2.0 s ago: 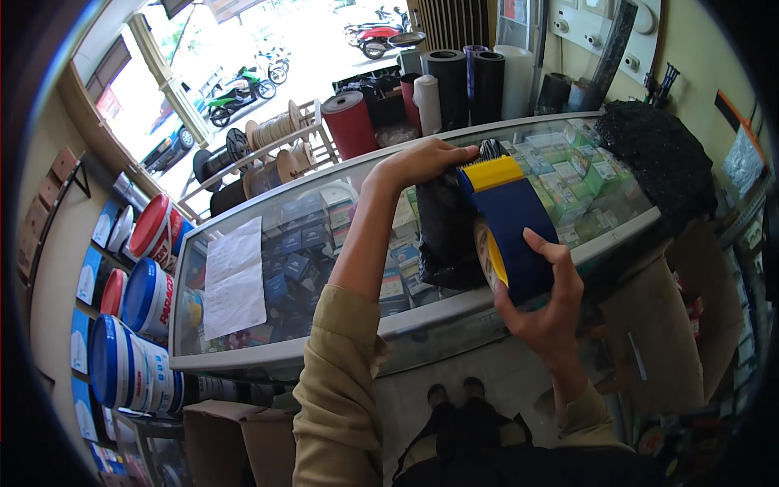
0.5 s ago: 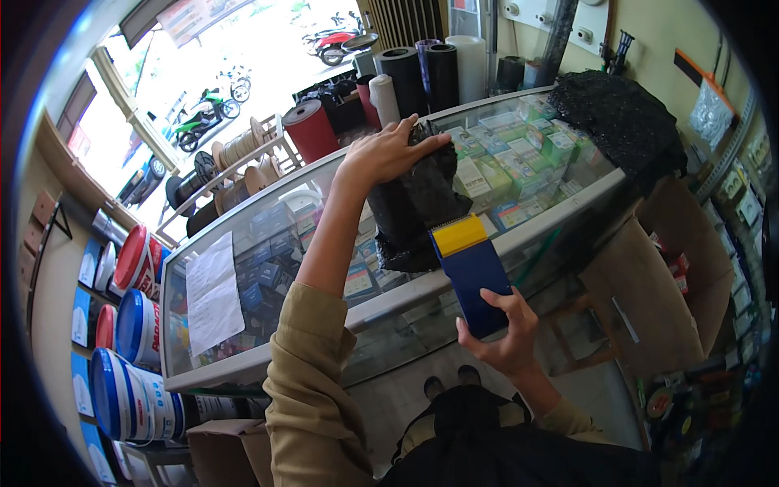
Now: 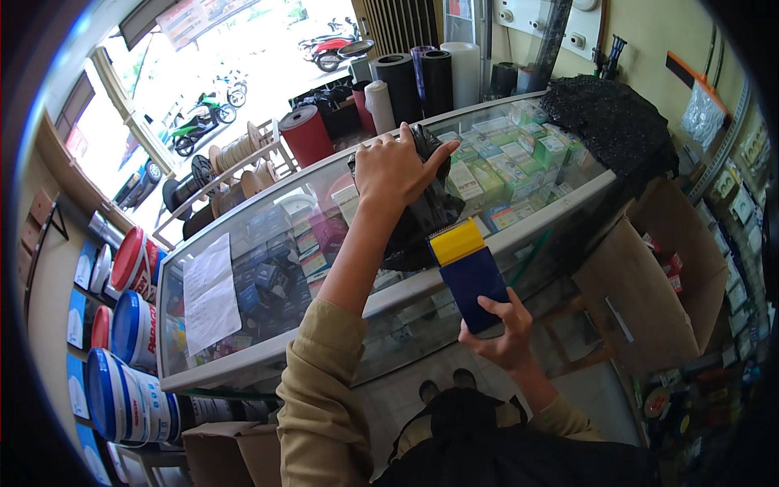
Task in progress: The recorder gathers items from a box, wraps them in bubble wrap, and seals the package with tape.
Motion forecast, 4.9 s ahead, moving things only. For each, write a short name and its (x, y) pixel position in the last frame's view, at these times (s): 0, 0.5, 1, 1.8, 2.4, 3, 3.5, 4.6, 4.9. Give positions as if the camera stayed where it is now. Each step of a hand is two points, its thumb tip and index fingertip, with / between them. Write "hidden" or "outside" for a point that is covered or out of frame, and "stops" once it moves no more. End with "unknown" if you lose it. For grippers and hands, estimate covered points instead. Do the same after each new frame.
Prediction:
blue and yellow tape dispenser: (470, 275) (471, 273) (459, 239) (476, 257) (471, 240) (532, 191) (514, 194) (520, 191) (520, 191)
right hand: (465, 325)/(481, 302) (473, 322)/(483, 292) (460, 275)/(470, 226) (471, 304)/(486, 256) (456, 243)/(467, 201) (555, 170)/(549, 179) (503, 167)/(517, 160) (425, 207)/(433, 206) (428, 211)/(426, 220)

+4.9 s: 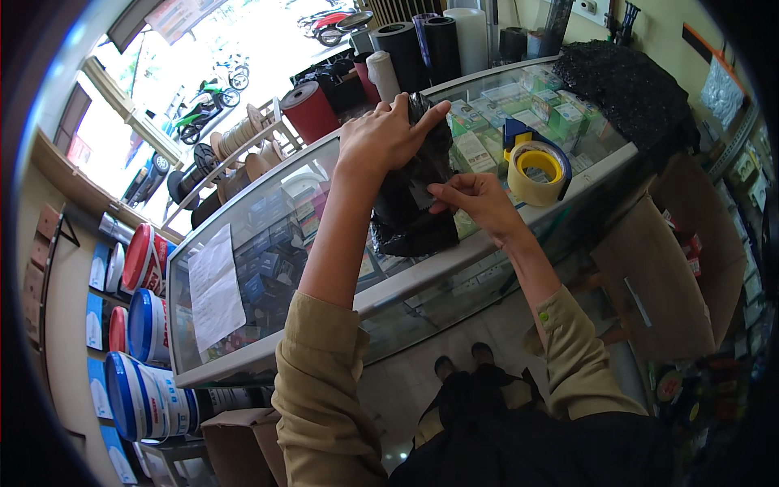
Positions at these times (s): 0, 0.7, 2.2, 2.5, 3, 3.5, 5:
black plastic-wrapped package: (411, 189) (416, 186) (390, 202) (387, 203) (387, 210) (388, 218) (405, 234)
left hand: (450, 108)/(395, 101) (450, 114)/(394, 100) (396, 270)/(378, 234) (384, 266)/(383, 236) (387, 284)/(341, 244) (390, 274)/(351, 261) (422, 199)/(407, 165)
right hand: (433, 191)/(433, 200) (424, 179)/(453, 138) (443, 268)/(434, 220) (445, 259)/(431, 231) (444, 272)/(440, 264) (434, 285)/(429, 274) (448, 256)/(457, 262)

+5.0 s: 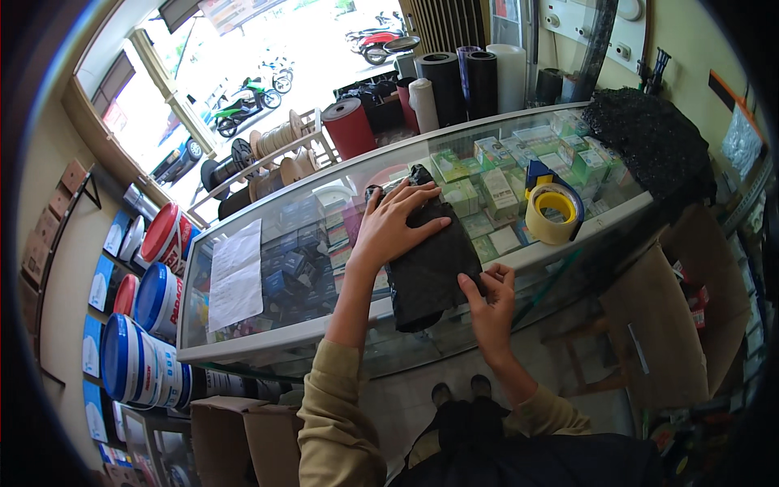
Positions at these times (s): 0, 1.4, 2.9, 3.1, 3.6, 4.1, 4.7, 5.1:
black plastic-wrapped package: (426, 253) (417, 242) (414, 232) (415, 228) (412, 229) (402, 241) (389, 218) (394, 225)
left hand: (445, 224)/(436, 192) (413, 289)/(383, 283) (417, 296)/(432, 277) (417, 290)/(429, 277) (409, 286)/(424, 265) (391, 218)/(381, 216) (377, 212)/(351, 203) (374, 216)/(354, 209)
right hand: (461, 277)/(469, 285) (449, 293)/(446, 274) (447, 303)/(450, 281) (453, 296)/(450, 286) (441, 273)/(443, 268) (416, 229)/(421, 212) (400, 204)/(412, 186) (400, 211)/(412, 193)

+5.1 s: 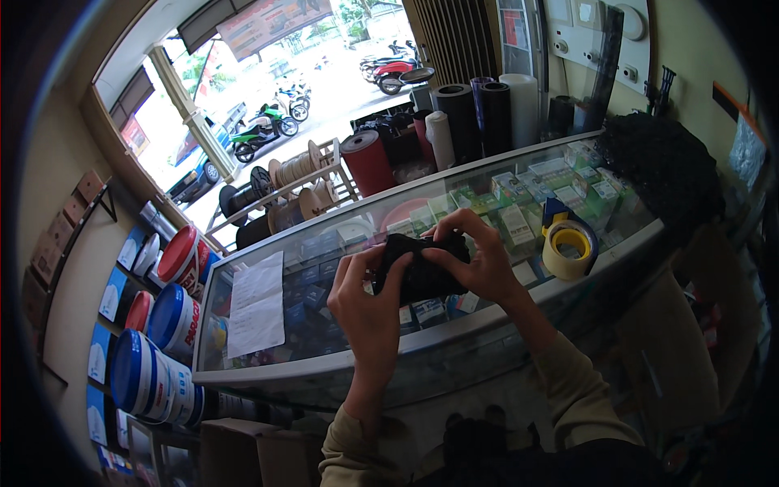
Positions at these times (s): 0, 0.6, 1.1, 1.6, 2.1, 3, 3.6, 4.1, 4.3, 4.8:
black plastic-wrapped package: (421, 268) (424, 267) (421, 263) (418, 256) (412, 242) (402, 244) (409, 238) (408, 250) (409, 244) (405, 241)
left hand: (403, 259)/(384, 252) (405, 248)/(401, 244) (405, 231)/(399, 228) (408, 225)/(406, 219) (386, 194)/(393, 198) (395, 244)/(384, 196) (412, 220)/(390, 221) (415, 241)/(393, 220) (415, 236)/(393, 222) (410, 227)/(381, 213)
right hand: (427, 254)/(438, 237) (430, 254)/(439, 228) (427, 247)/(421, 227) (461, 297)/(416, 228) (441, 264)/(407, 204) (418, 273)/(419, 230) (433, 260)/(431, 239) (417, 239)/(403, 216) (417, 243)/(406, 222) (422, 244)/(420, 231)

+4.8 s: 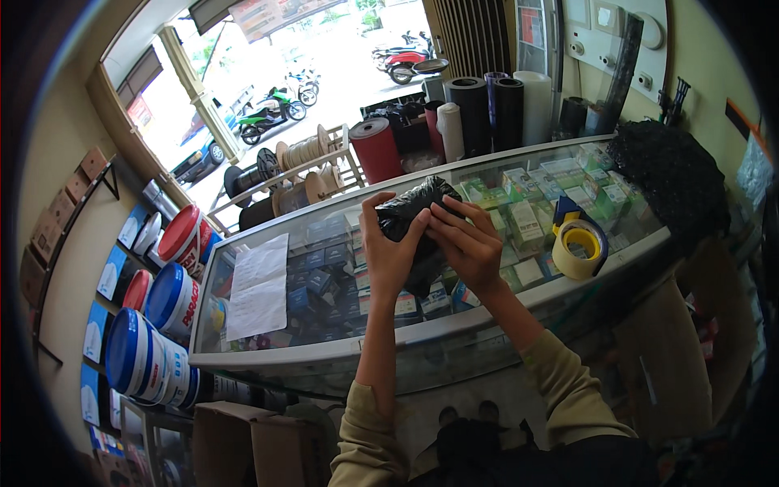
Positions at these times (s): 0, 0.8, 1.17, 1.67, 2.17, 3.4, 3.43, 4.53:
blue and yellow tape dispenser: (578, 242) (571, 242) (582, 225) (563, 237) (569, 247) (422, 198) (420, 202) (428, 226)
left hand: (424, 215)/(393, 199) (431, 222)/(404, 203) (437, 222)/(406, 201) (435, 225)/(404, 202) (435, 225)/(405, 201) (452, 233)/(369, 194) (452, 234)/(368, 193) (450, 232)/(380, 193)
right hand: (434, 233)/(433, 220) (553, 266)/(569, 229) (576, 236)/(585, 209) (570, 257)/(575, 227) (582, 244)/(593, 252) (443, 180)/(439, 140) (443, 186)/(439, 147) (443, 220)/(449, 177)

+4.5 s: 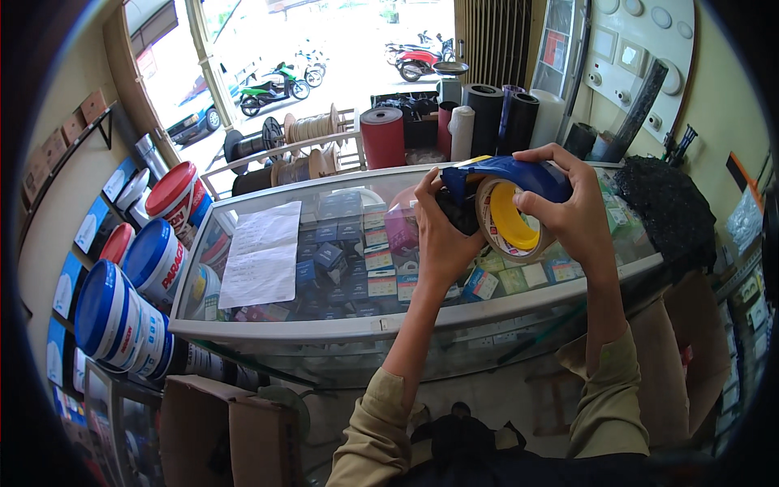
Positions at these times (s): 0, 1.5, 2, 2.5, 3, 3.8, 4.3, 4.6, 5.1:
blue and yellow tape dispenser: (511, 205) (518, 229) (531, 270) (517, 266) (509, 271) (501, 302) (506, 317) (509, 319) (502, 274)
black plastic-wrapped package: (458, 213) (455, 229) (466, 221) (464, 217) (457, 219) (473, 221) (475, 225) (475, 225) (476, 216)
left hand: (492, 221)/(433, 171) (475, 212)/(455, 185) (474, 214)/(466, 180) (475, 190)/(474, 169) (478, 168)/(470, 161) (506, 193)/(461, 175) (506, 190)/(465, 176) stops
right hand: (517, 203)/(519, 167) (515, 241)/(535, 201) (527, 303)/(553, 260) (506, 306)/(533, 262) (495, 325)/(522, 279) (484, 352)/(510, 315) (491, 362)/(514, 327) (494, 365)/(515, 332) (502, 292)/(517, 251)

